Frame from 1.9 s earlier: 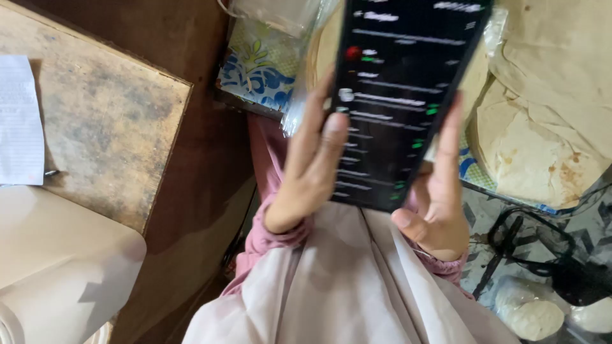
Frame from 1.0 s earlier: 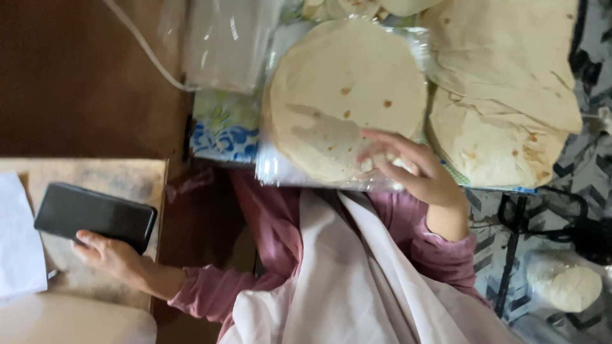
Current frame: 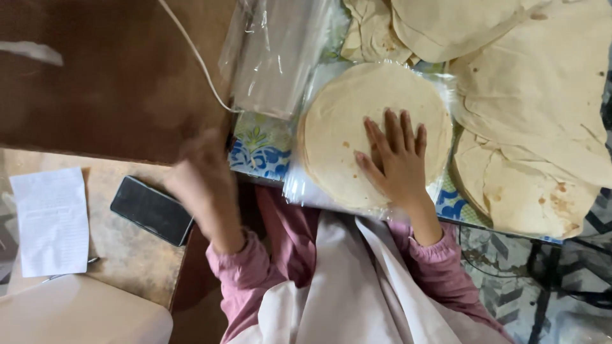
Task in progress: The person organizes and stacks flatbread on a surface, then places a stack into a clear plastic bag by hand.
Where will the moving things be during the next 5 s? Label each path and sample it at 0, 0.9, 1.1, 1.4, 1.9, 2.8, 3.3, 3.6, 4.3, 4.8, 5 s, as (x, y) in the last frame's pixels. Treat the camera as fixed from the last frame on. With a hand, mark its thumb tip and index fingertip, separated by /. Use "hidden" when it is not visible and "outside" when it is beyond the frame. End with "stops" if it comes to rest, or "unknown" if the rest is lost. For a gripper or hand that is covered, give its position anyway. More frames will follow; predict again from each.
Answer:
clear plastic sheet: (273, 55) (396, 160) (419, 190) (384, 203) (394, 178) (366, 139) (363, 138) (361, 137) (374, 145) stops
creased flatbread with brown spots: (535, 76) (535, 76) (535, 76) (535, 76) (535, 76) (535, 76) (535, 76) (535, 76) (535, 76) (535, 76) (519, 75)
left hand: (209, 135)/(211, 148) (379, 207)/(392, 180) (371, 227)/(360, 174) (331, 210)/(338, 200) (294, 158)/(308, 171) (303, 123)/(294, 128) (298, 125)/(292, 127) (292, 125)/(289, 127) (336, 143)/(334, 117) stops
right hand: (360, 157)/(370, 119) (377, 191)/(424, 130) (441, 183)/(439, 153) (437, 203)/(439, 195) (511, 157)/(515, 135) (429, 135)/(443, 114) (424, 142)/(428, 128) (430, 139)/(435, 133) (498, 104)/(538, 86) (569, 56)/(588, 59) (576, 60)/(583, 71)

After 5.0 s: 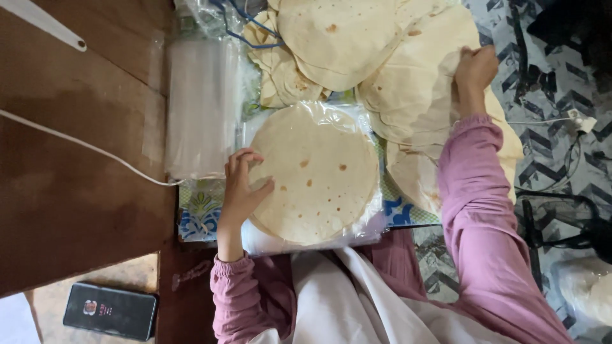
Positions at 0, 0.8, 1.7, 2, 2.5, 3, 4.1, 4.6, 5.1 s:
creased flatbread with brown spots: (426, 72) (431, 75) (405, 266) (333, 231) (293, 160) stops
clear plastic sheet: hidden hidden (150, 151) (150, 151) (150, 151) (150, 151) (150, 151) (157, 184) (251, 222)
left hand: (272, 182)/(259, 160) (269, 182)/(256, 160) (306, 274)/(325, 258) (248, 225)/(246, 206) (248, 157)/(237, 150) (263, 170)/(229, 145) (208, 167)/(190, 154) (197, 145)/(191, 139) (302, 239)/(278, 215)
right hand: (465, 48)/(475, 55) (440, 59)/(447, 55) (514, 265)/(492, 250) (450, 149)/(440, 130) (339, 121)/(340, 99) (354, 145)/(353, 119) (283, 193)/(278, 153) (283, 192)/(280, 154) (349, 191)/(346, 189)

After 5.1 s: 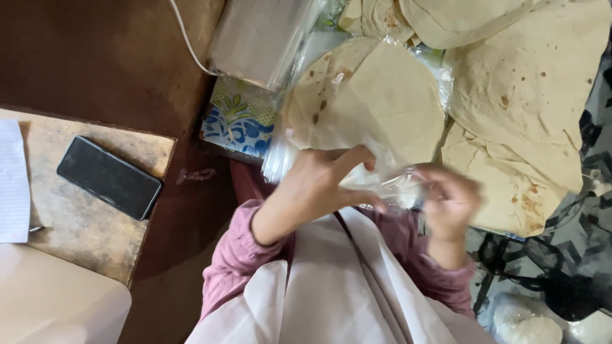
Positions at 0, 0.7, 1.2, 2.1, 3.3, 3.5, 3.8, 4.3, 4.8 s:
clear plastic sheet: (354, 167) (415, 174) (377, 128) (380, 118) (372, 118) stops
clear plastic sheet: hidden hidden hidden (509, 190) (497, 272) (468, 280) (268, 25) (276, 8) (276, 8)
left hand: (382, 206)/(364, 169) (329, 125)/(318, 150) (336, 62)/(325, 54) (322, 137)/(302, 88) (332, 180)/(328, 130) (412, 294)/(453, 256) (274, 29)/(254, 14) (331, 62)/(296, 14) (348, 83)/(347, 50)
right hand: (422, 174)/(420, 171) (567, 169)/(547, 173) unknown

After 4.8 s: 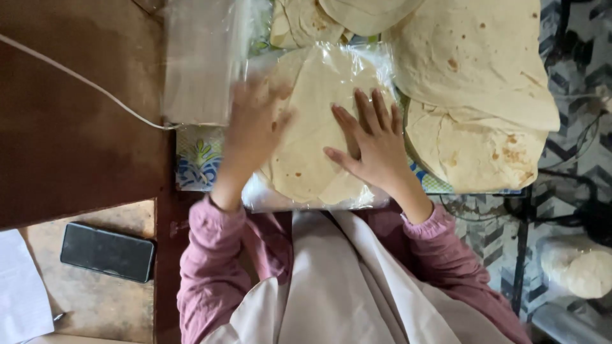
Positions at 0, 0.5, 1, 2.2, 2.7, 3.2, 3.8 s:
round speckled flatbread: (469, 48) (469, 48) (469, 39) (450, 113) (433, 253) (309, 137) (305, 130)
left hand: (287, 108)/(276, 79) (316, 143)/(310, 101) (315, 141)/(310, 100) (307, 142)/(292, 106) (304, 147)/(287, 116) (248, 104)/(254, 109) (263, 141)/(239, 114)
right hand: (329, 152)/(338, 107) (471, 36)/(503, 13) (498, 3)/outside (477, 113)/(461, 121) (507, 125)/(480, 113) (372, 90)/(369, 84) (376, 128)/(385, 68)

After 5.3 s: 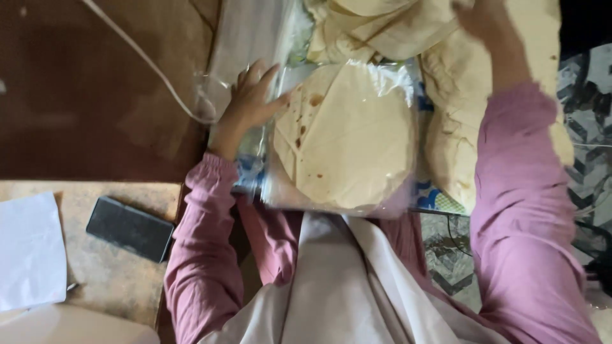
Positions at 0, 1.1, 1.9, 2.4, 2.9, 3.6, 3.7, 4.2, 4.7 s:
round speckled flatbread: (402, 24) (399, 43) stops
bunch of flatbreads: (469, 81) (508, 69) (534, 57) outside (601, 113) (515, 158) (507, 162) (501, 145) (501, 145)
left hand: (288, 98)/(276, 66) (276, 85)/(267, 55) (274, 84)/(264, 54) (260, 72)/(235, 40) (260, 15)/(266, 10) (284, 115)/(283, 95) (304, 123)/(305, 99) (370, 169)/(368, 130) (374, 166)/(365, 121)
right hand: (451, 9)/outside (544, 38)/(567, 49) (558, 49)/(577, 55) outside outside (572, 133)/(575, 133) (566, 134)/(574, 129) (511, 127)/(528, 105) (470, 150)/(508, 120)

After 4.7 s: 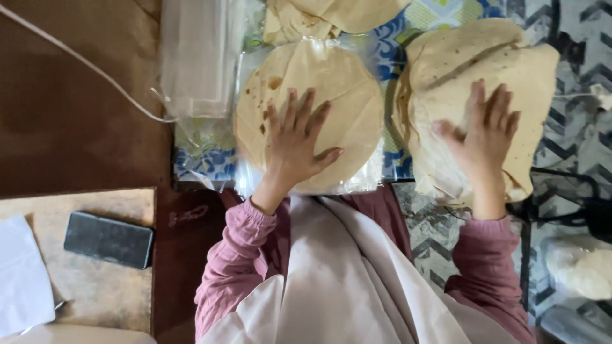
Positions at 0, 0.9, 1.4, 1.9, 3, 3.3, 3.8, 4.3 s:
round flatbread with two brown spots: (492, 119) (492, 120) (550, 100) (485, 175) (306, 118) (306, 110) (310, 107) (301, 110)
left hand: (342, 149)/(327, 101) (342, 146)/(327, 99) (347, 152)/(332, 102) (366, 201)/(359, 117) (264, 101)/(243, 72) (259, 93)/(220, 64) (261, 110)/(220, 76) (262, 121)/(233, 84)
right hand: (444, 121)/(483, 84) (437, 104)/(444, 88) (548, 76)/(542, 76) (525, 257)/(514, 250) (357, 85)/(352, 54) (367, 73)/(367, 46) (385, 94)/(387, 56) (379, 116)/(380, 91)

